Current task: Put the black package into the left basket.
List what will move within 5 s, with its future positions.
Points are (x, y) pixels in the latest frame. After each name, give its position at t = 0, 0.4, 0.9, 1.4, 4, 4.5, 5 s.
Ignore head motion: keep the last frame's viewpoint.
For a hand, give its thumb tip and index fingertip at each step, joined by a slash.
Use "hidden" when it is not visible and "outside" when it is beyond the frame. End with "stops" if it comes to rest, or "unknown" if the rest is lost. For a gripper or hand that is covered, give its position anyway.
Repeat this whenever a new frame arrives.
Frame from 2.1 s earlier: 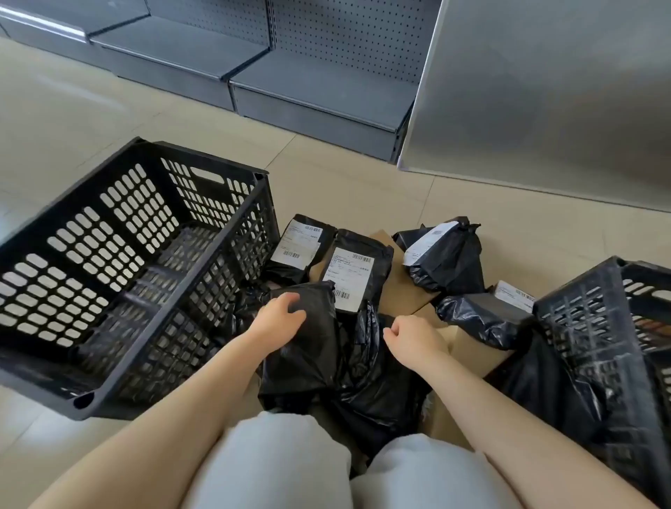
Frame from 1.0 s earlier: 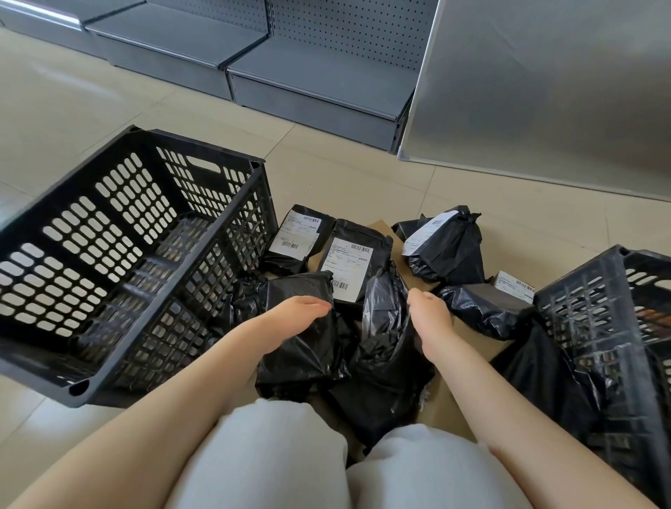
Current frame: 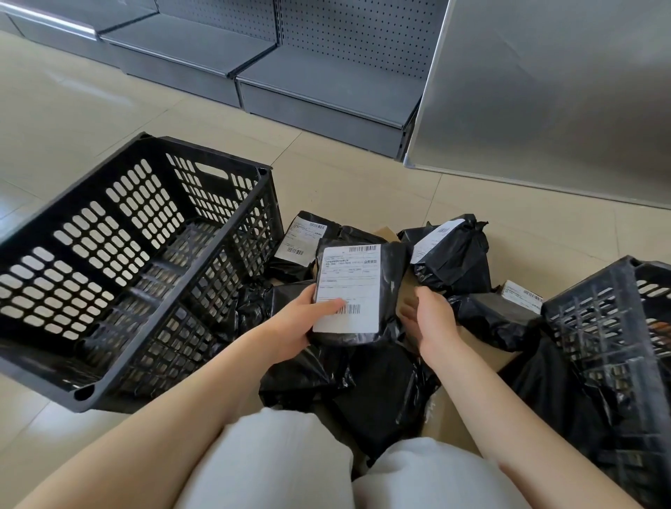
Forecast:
small black package with white label: (356, 291) (351, 287) (314, 248) (230, 186) hidden hidden hidden
left hand: (344, 306)/(338, 286) (342, 295)/(332, 272) (275, 261)/(293, 261) (215, 219)/(213, 213) unknown
right hand: (414, 288)/(404, 288) (369, 275)/(372, 277) (339, 244)/(334, 236) (279, 193)/(271, 208) (221, 311)/(215, 289) (325, 284)/(315, 247) (363, 331)/(366, 303)

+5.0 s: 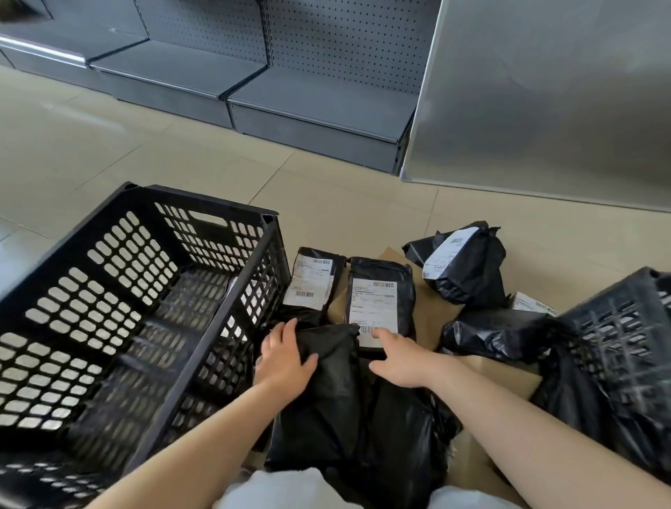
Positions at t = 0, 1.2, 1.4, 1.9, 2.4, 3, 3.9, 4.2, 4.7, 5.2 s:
black plastic package with white label: (318, 397) (335, 343) (337, 343) (357, 330) (360, 308) (316, 251) (153, 285) (163, 293) (193, 295) (188, 296)
left hand: (315, 353)/(291, 320) (311, 298)/(304, 310) (321, 296)/(312, 307) (303, 318)/(304, 319) (331, 316)/(344, 314) (292, 277)/(281, 254) (114, 292)/(127, 288) (124, 294)/(131, 292) (160, 294)/(165, 289) (204, 308)/(198, 291)
right hand: (371, 362)/(371, 330) (330, 329)/(344, 336) (331, 337)/(346, 335) (374, 311)/(369, 313) (394, 305)/(381, 308) (367, 290)/(352, 290) (224, 282)/(238, 259) (225, 284)/(235, 260) (225, 283)/(234, 253) (223, 285)/(233, 255)

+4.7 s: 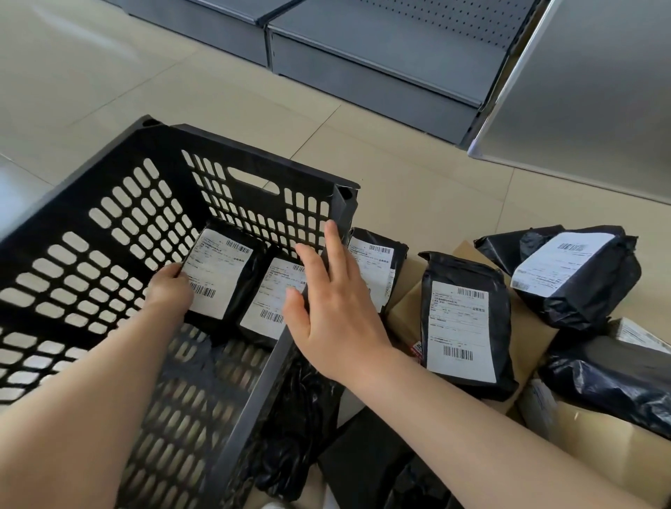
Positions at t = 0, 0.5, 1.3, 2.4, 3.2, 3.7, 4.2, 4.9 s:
flat black package with white label: (464, 327) (464, 327) (464, 327) (464, 327) (480, 333) (491, 289) (480, 240) (266, 221)
left hand: (181, 273)/(187, 265) (234, 295)/(227, 271) (261, 268)/(265, 237) (425, 299)/(429, 260) (452, 360)/(439, 324) (458, 313)/(438, 305) (426, 267)/(401, 248) (205, 260)/(203, 253)
right hand: (290, 286)/(301, 241) (287, 289)/(300, 242) (288, 292)/(307, 235) (512, 344)/(511, 328) (513, 362)/(503, 353) (529, 308)/(537, 300) (521, 263)/(502, 271) (348, 340)/(340, 288)

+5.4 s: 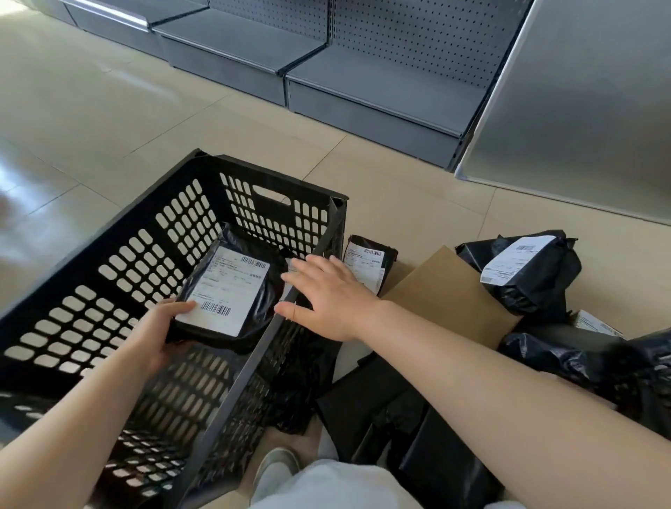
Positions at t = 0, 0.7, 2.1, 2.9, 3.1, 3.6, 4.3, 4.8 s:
flat black package with white label: (229, 292) (231, 343) (243, 358) (243, 364) stops
black wrapped package with white label: (367, 409) (367, 409) (367, 409) (367, 409) (367, 409) (367, 409) (372, 401) (383, 391)
left hand: (195, 307)/(194, 301) (199, 354)/(202, 345) (244, 367)/(233, 329) (263, 311)/(248, 291) (267, 260)/(267, 253) (377, 295)/(370, 261) (361, 375)/(354, 367) (355, 357)/(351, 367)
right hand: (277, 304)/(283, 269) (266, 324)/(283, 282) (265, 323)/(282, 290) (292, 303)/(289, 271) (325, 285)/(324, 254) (427, 309)/(429, 292) (440, 361)/(441, 350) (436, 363)/(437, 351)

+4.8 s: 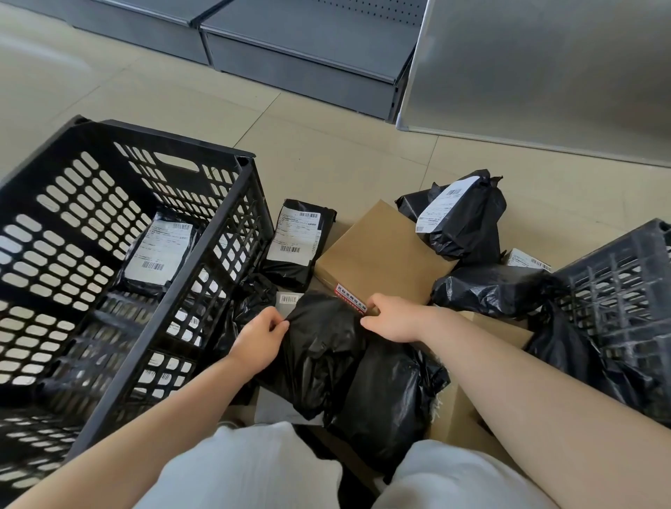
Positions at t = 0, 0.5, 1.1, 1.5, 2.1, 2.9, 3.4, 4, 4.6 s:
black wrapped package with white label: (315, 352) (323, 329) (340, 299) (326, 301) (323, 301) (260, 231) (130, 198) (89, 306) (116, 334)
left hand: (285, 322)/(280, 333) (292, 303)/(293, 311) (353, 337)/(333, 281) (316, 304)/(315, 276) (301, 287)/(284, 269) (254, 240)/(251, 229) (121, 213)/(121, 204) (73, 318)/(64, 309) (102, 339)/(84, 336)
right hand: (360, 317)/(367, 305) (352, 299)/(361, 303) (361, 288)/(358, 283) (368, 256)/(361, 286) (350, 270)/(359, 272) (297, 193)/(304, 203) (207, 198)/(201, 197) (168, 260)/(179, 246) (174, 256)/(183, 245)

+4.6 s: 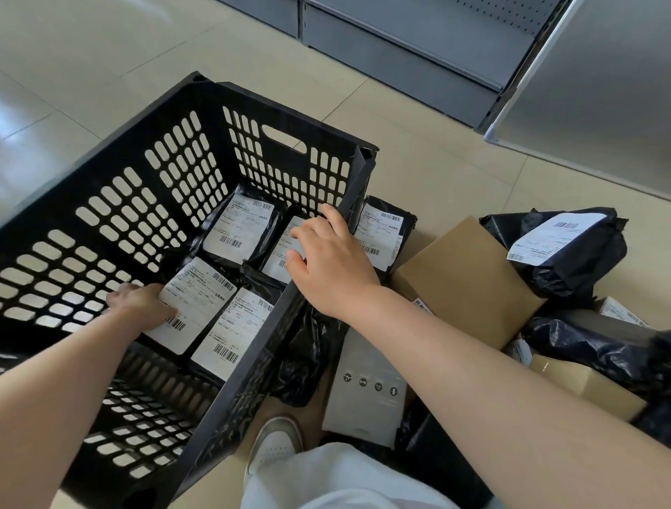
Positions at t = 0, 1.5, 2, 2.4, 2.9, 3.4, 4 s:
crinkled glossy black package: (440, 457) (440, 457) (440, 457) (440, 457) (440, 457) (458, 435) (463, 422)
left hand: (174, 307)/(157, 300) (259, 250)/(243, 239) (391, 217)/(383, 166) (424, 311)/(428, 291) (400, 345)/(403, 333) (408, 352)/(414, 349) (444, 365)/(445, 349)
right hand: (294, 246)/(296, 233) (323, 236)/(335, 202) (481, 240)/(488, 216) (501, 346)/(499, 334) (493, 384)/(494, 376) (496, 381)/(498, 387) (488, 376)/(505, 387)

